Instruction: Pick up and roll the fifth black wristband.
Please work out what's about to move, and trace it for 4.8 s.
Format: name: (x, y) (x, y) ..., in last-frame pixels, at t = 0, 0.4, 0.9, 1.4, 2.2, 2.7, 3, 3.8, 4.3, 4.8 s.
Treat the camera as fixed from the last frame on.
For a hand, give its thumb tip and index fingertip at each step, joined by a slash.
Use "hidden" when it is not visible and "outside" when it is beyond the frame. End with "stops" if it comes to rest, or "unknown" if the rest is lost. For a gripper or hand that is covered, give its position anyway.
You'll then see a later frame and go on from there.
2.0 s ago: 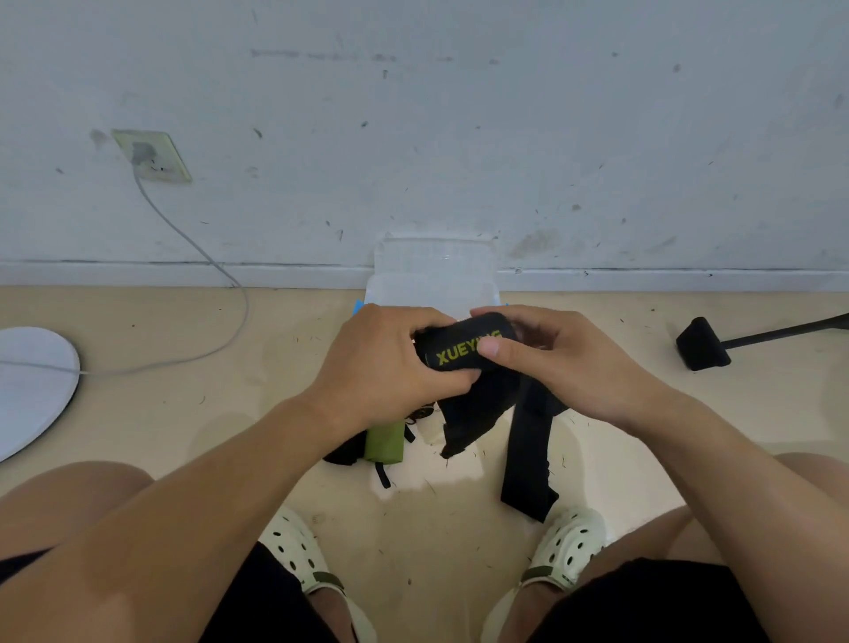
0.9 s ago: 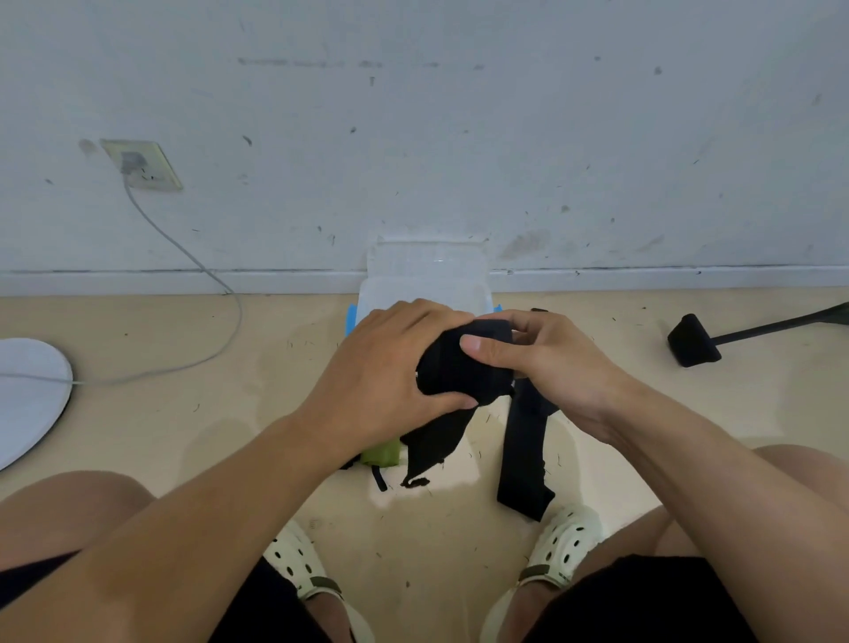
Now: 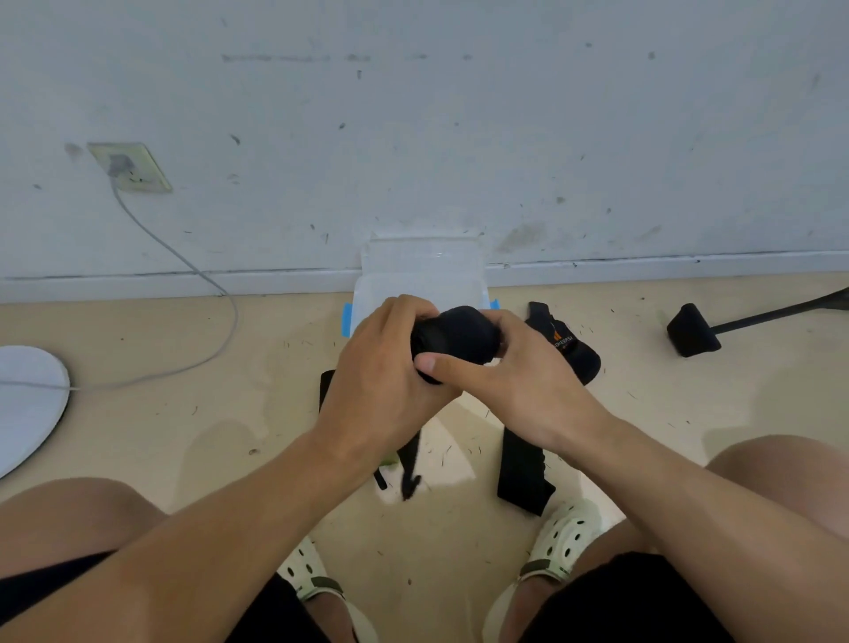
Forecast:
left hand: (460, 372)/(433, 319) (459, 374)/(443, 318) (466, 354)/(436, 313) (457, 324)/(449, 307) (473, 387)/(460, 312) (458, 337)/(436, 312) (450, 323)/(438, 313) (434, 301)/(465, 321) (433, 307)/(465, 350) (434, 312)/(443, 338)
right hand: (424, 358)/(453, 326) (446, 355)/(457, 317) (436, 330)/(472, 286) (458, 363)/(455, 283) (466, 323)/(461, 327) (490, 292)/(468, 306) (462, 338)/(463, 293) (469, 336)/(472, 300) (444, 350)/(462, 294) (439, 386)/(472, 302)

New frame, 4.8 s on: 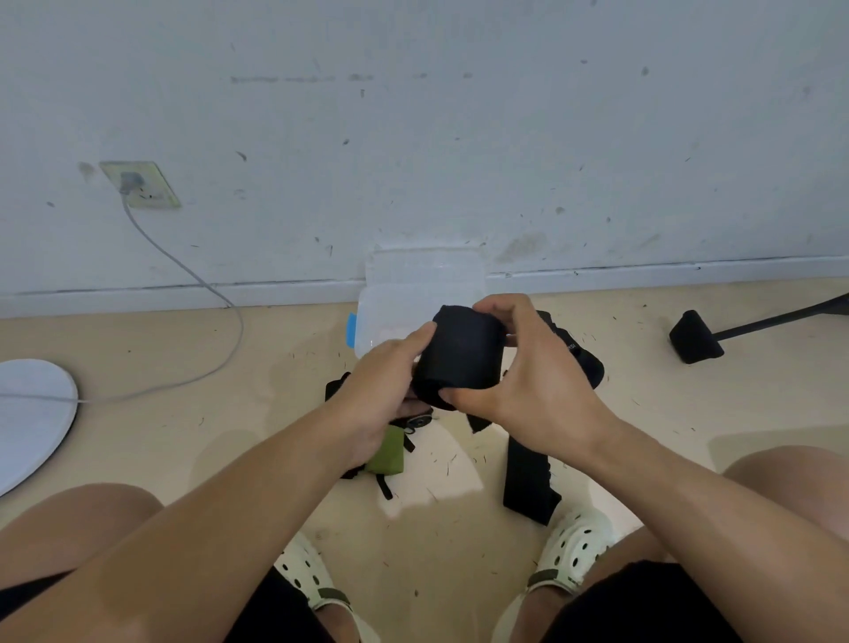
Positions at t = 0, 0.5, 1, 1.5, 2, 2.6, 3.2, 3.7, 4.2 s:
black wristband with yellow XUEYING lettering: (459, 355) (439, 362) (471, 366) (469, 386) (445, 347) (477, 347) (452, 372) (458, 392) (437, 430)
left hand: (438, 323)/(447, 348) (470, 359)/(471, 372) (452, 353)/(505, 367) (500, 390)/(496, 390) (467, 357)/(443, 320) (505, 407)/(457, 327) (484, 421)/(448, 345) (475, 448)/(460, 353) (385, 489)/(379, 442)
right hand: (444, 395)/(475, 313) (426, 420)/(447, 320) (423, 417)/(477, 333) (440, 434)/(457, 290) (479, 329)/(486, 337) (497, 340)/(525, 353) (489, 358)/(466, 349) (447, 415)/(470, 381) (433, 451)/(452, 443)

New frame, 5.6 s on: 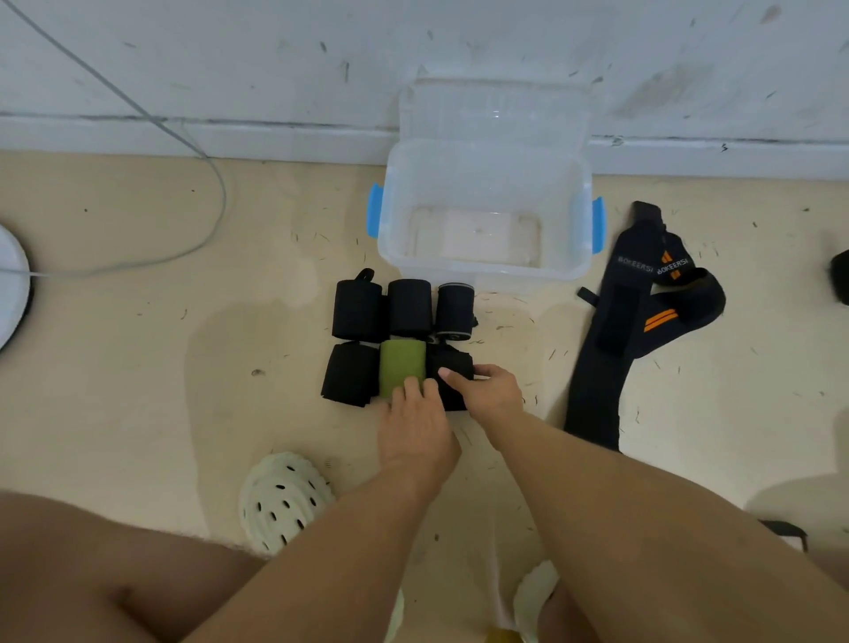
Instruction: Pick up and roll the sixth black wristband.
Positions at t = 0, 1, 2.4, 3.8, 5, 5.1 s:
black wristband with yellow XUEYING lettering: (450, 373) (477, 448) stops
black wristband with orange stripes: (679, 298) (679, 295) (583, 408) (745, 313) (595, 336) (595, 333)
black wristband with grey BOKEERSI lettering: (612, 331) (645, 342) (511, 407) (545, 359) (575, 254) (574, 253)
left hand: (439, 425)/(431, 386) (565, 344)/(548, 365) (560, 370)/(555, 348) (655, 243)/(693, 253) (699, 378)/(666, 322) (683, 359)/(662, 313)
right hand: (442, 364)/(470, 367) (633, 371)/(709, 328) (689, 385)/(710, 299) outside outside outside

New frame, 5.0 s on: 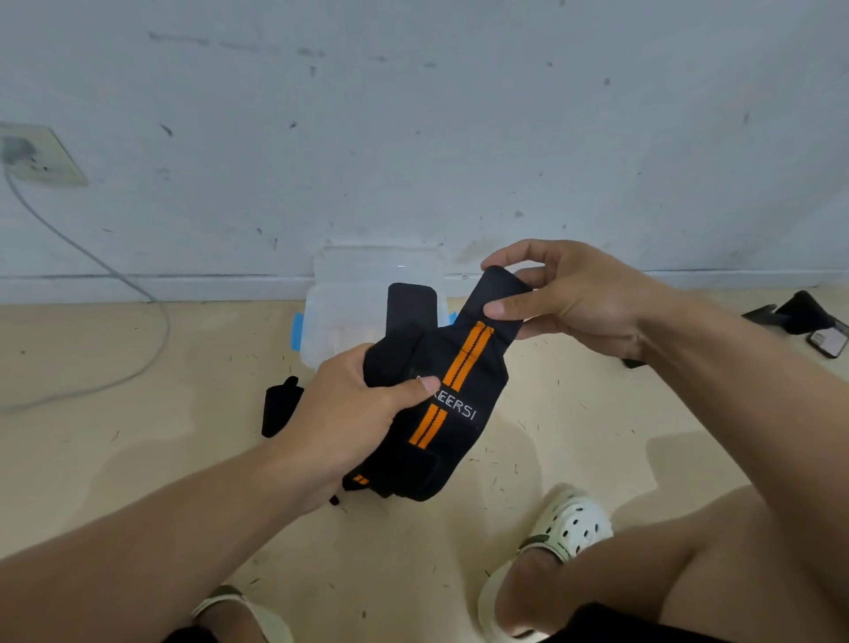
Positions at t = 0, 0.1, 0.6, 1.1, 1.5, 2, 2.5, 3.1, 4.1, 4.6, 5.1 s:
black wristband with orange stripes: (448, 395) (449, 394) (450, 392) (480, 371) (481, 357) (415, 382) (393, 330) (385, 370) (400, 341) (390, 326) (363, 292)
black wristband with grey BOKEERSI lettering: (402, 338) (402, 338) (405, 325) (410, 337) (436, 349) (447, 342) (509, 434) (495, 458) (462, 422) (446, 404) (400, 394)
left hand: (433, 375)/(426, 358) (426, 369)/(424, 355) (401, 338)/(420, 341) (400, 323)/(420, 335) (421, 332)/(436, 343) (423, 335)/(440, 336) (367, 267)/(368, 272) (366, 276)/(368, 278) (373, 307)/(332, 269) (433, 329)/(352, 266) (379, 307)/(315, 234)
right hand: (491, 314)/(482, 276) (487, 312)/(481, 272) (465, 330)/(459, 322) (496, 288)/(467, 301) (450, 288)/(444, 309) (456, 292)/(477, 319) (427, 338)/(436, 349) (427, 356)/(428, 366) (435, 288)/(444, 294) (429, 266)/(454, 266) (403, 278)/(408, 278)

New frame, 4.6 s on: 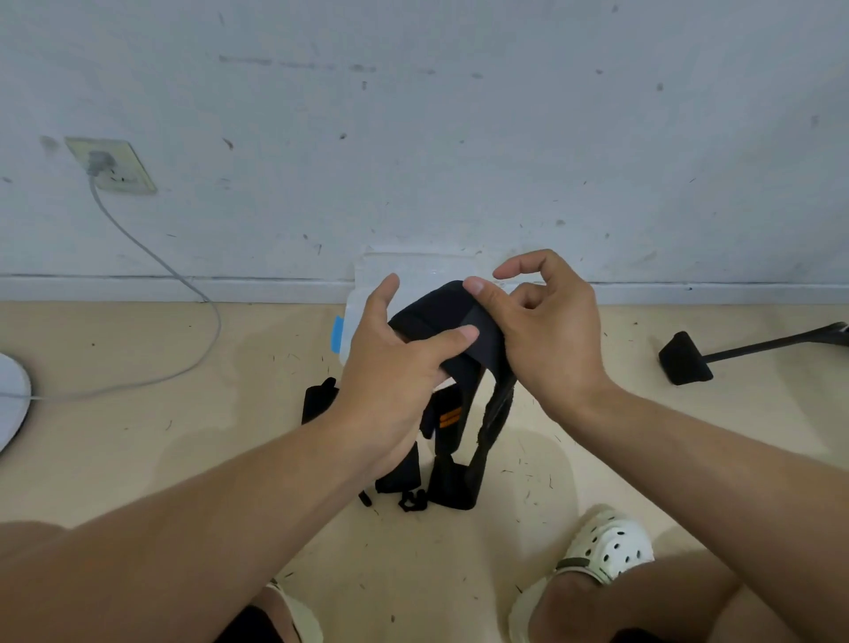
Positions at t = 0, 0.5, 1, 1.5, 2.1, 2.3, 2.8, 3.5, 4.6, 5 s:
black wristband with orange stripes: (435, 331) (410, 298) (449, 380) (547, 387) (487, 364) (473, 344) (472, 367) (473, 371) (463, 387) (470, 369)
black wristband with grey BOKEERSI lettering: (494, 411) (447, 399) (440, 472) (467, 541) stops
left hand: (478, 336)/(399, 272) (424, 313)/(365, 241) (454, 288)/(409, 247) (457, 320)/(431, 296) (490, 342)/(480, 327) (506, 350)/(487, 312) (460, 307)/(479, 310) (453, 295)/(471, 304) (459, 324)/(461, 333) (464, 282)/(484, 311)
right hand: (476, 273)/(501, 274) (451, 285)/(454, 285) (506, 299)/(475, 286) (523, 369)/(560, 374) (488, 338)/(466, 311) (481, 319)/(475, 292) (505, 341)/(489, 288) (479, 334)/(478, 303) (464, 339)/(449, 319) (471, 321)/(471, 303)

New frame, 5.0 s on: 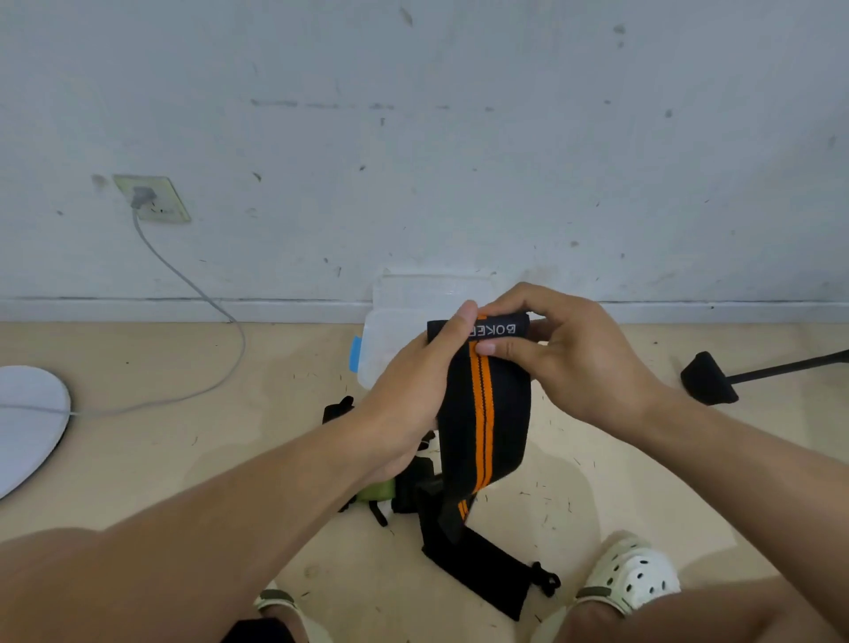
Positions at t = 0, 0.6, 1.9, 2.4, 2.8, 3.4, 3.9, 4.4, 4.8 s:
black wristband with orange stripes: (482, 391) (473, 380) (478, 380) (474, 384) (470, 388) (460, 371) (459, 375) (479, 375) (470, 370)
left hand: (475, 308)/(495, 334) (478, 333)/(474, 329) (487, 330)/(485, 331) (475, 327)/(481, 336) (473, 303)/(488, 336) (476, 328)/(462, 312) (472, 336)/(462, 320) (483, 311)/(500, 328) (489, 349)/(468, 323)
right hand: (482, 345)/(481, 328) (491, 359)/(477, 318) (496, 363)/(485, 329) (484, 347)/(474, 332) (480, 360)/(484, 331) (484, 353)/(466, 319) (473, 358)/(476, 333) (498, 358)/(515, 328) (506, 336)/(488, 311)

